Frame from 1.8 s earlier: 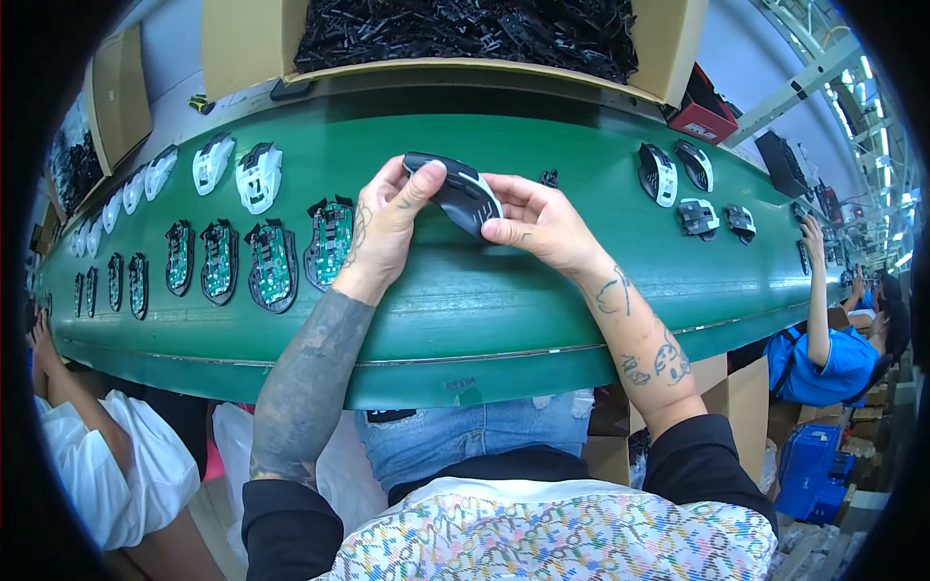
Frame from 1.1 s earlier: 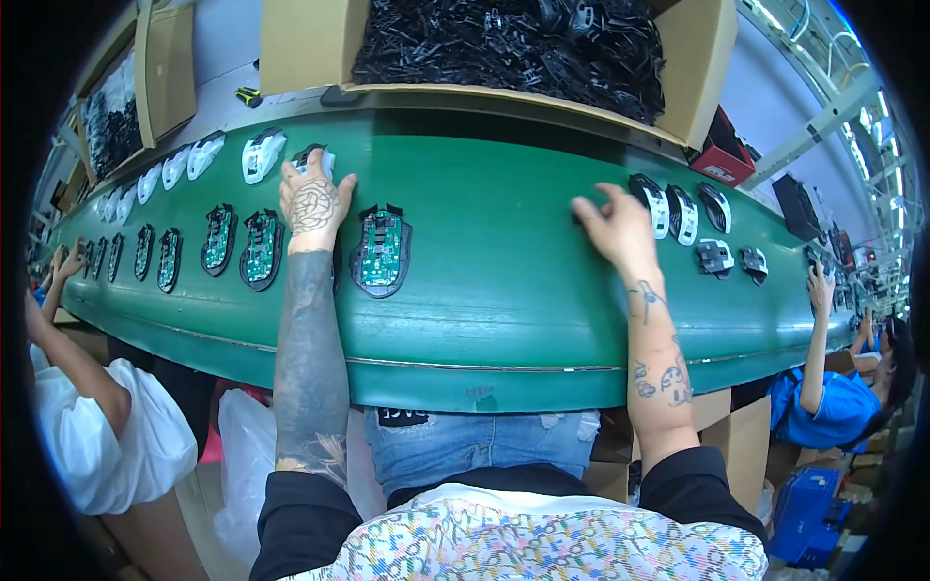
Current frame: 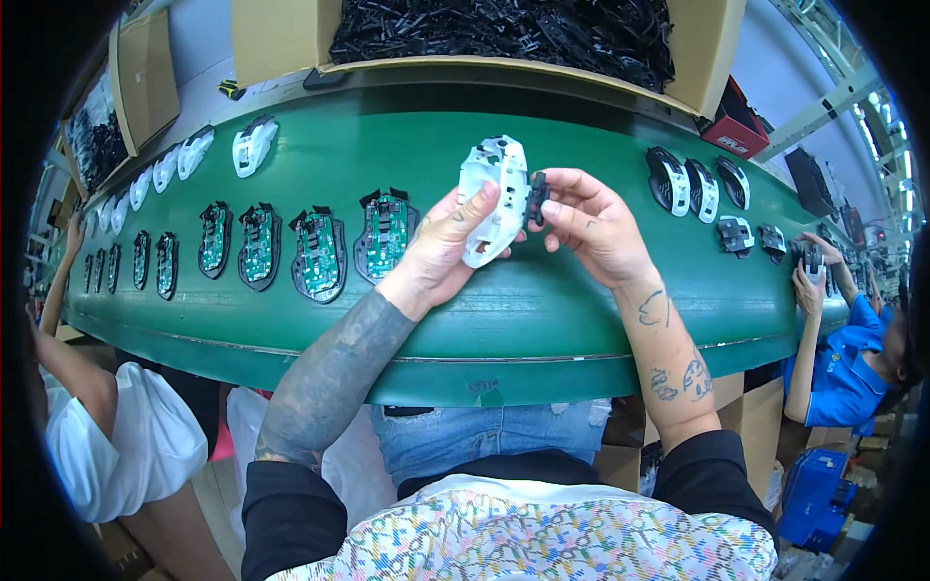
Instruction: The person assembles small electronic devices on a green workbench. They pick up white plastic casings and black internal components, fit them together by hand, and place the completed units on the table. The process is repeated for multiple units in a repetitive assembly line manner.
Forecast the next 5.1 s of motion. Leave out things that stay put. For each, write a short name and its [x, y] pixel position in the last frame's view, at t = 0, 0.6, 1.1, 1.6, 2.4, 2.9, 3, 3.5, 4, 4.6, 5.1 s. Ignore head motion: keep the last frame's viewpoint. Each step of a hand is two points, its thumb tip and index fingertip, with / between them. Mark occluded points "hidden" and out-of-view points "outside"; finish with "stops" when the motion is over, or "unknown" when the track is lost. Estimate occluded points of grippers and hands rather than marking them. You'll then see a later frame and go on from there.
white mouse casing: [493, 199] [510, 212] [512, 207] [482, 179] [497, 209] [479, 204] [470, 193] [476, 199] [626, 182] stops
white mouse casing: [254, 145] [254, 145] [254, 145] [254, 145] [254, 145] [254, 145] [254, 145] [254, 145] [271, 124] [294, 123] [500, 194]
small black button piece: [536, 199] [539, 196] [507, 204] [487, 179] [511, 189] hidden hidden hidden hidden hidden hidden
black mouse cover: hidden hidden hidden hidden [544, 192] [487, 206] [473, 196] [475, 205] [620, 186] stops
small black button piece: hidden hidden hidden hidden hidden hidden hidden hidden hidden [564, 54] [569, 185]
left hand: [488, 184]/[510, 185] [526, 223]/[499, 181] [512, 225]/[487, 164] [486, 186]/[476, 145] [505, 192]/[486, 162] [492, 183]/[482, 158] [482, 183]/[472, 155] [480, 169]/[483, 154] [308, 129]/[263, 109] [266, 128]/[319, 108] [488, 151]/[515, 155]
right hand: [549, 207]/[534, 178] [538, 216]/[533, 176] [598, 97]/[599, 92] [651, 61]/[643, 45] [549, 210]/[543, 186] [512, 214]/[523, 174] [512, 216]/[511, 181] [518, 231]/[513, 179] [628, 90]/[631, 84] [543, 67]/[554, 49] [571, 182]/[560, 151]

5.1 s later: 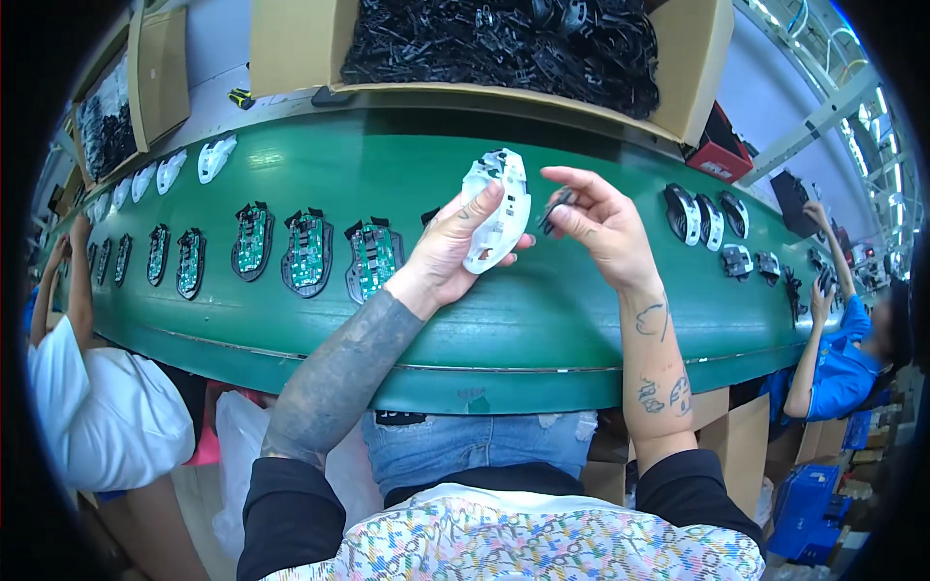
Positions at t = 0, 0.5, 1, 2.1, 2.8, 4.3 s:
white mouse casing: [496, 209] [497, 220] [500, 225] [474, 205] [504, 223] [484, 197]
small black button piece: [555, 209] [523, 202] [516, 215] [484, 182] [522, 212] hidden
black mouse cover: hidden hidden hidden [528, 168] [543, 241] [460, 191]
left hand: [488, 179]/[511, 184] [513, 213]/[508, 196] [514, 241]/[503, 192] [484, 191]/[479, 176] [507, 209]/[494, 191] [499, 242]/[475, 183]
right hand: [556, 207]/[548, 181] [526, 218]/[525, 195] [524, 226]/[524, 205] [566, 166]/[564, 135] [558, 236]/[555, 200] [510, 252]/[511, 198]

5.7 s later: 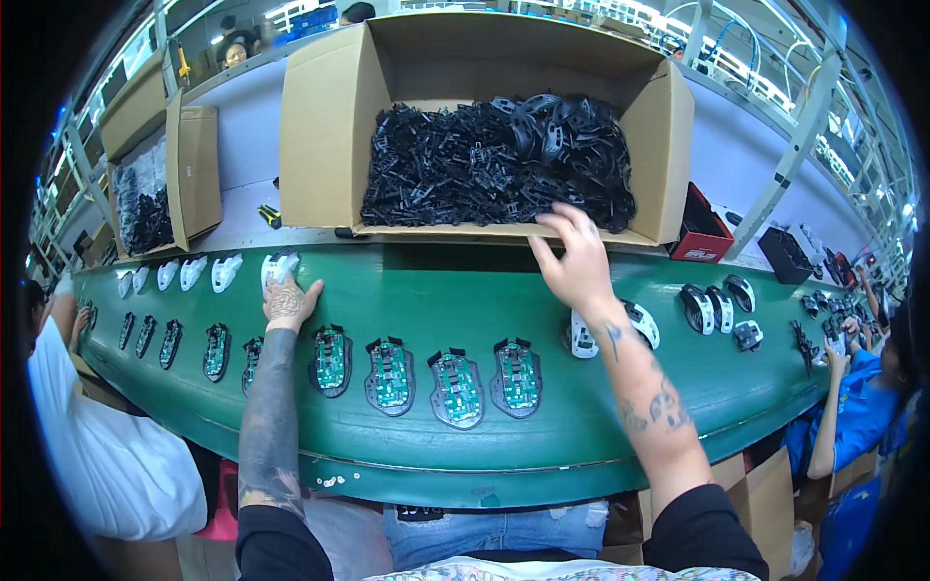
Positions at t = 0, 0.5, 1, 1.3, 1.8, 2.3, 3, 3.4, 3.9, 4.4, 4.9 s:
white mouse casing: [279, 270] [290, 262] [314, 258] [454, 306] [458, 341] [485, 369] [479, 364] [478, 357] [452, 332] [439, 329] [441, 337]
small black button piece: hidden hidden hidden [550, 192] [522, 286] [525, 350] [507, 342] [504, 337] [474, 333] [461, 312] [472, 318]
black mouse cover: hidden hidden hidden hidden hidden hidden hidden hidden hidden [604, 220] [508, 333]
left hand: [319, 286]/[287, 271] [304, 273]/[276, 254] [297, 275]/[314, 255] [435, 288]/[466, 272] [479, 322]/[486, 307] [511, 365]/[513, 335] [497, 356]/[495, 330] [504, 359]/[462, 312] [475, 353]/[466, 304] [450, 319]/[463, 302] [456, 321]/[460, 299]
right hand: [534, 242]/[544, 219] [481, 209]/[484, 190] [525, 188]/[535, 184] [546, 183]/[549, 186] [535, 297]/[535, 277] [531, 347]/[522, 326] [506, 353]/[515, 330] [512, 340]/[489, 322] [562, 241]/[567, 225] [608, 244]/[613, 230] [513, 335]/[510, 302]

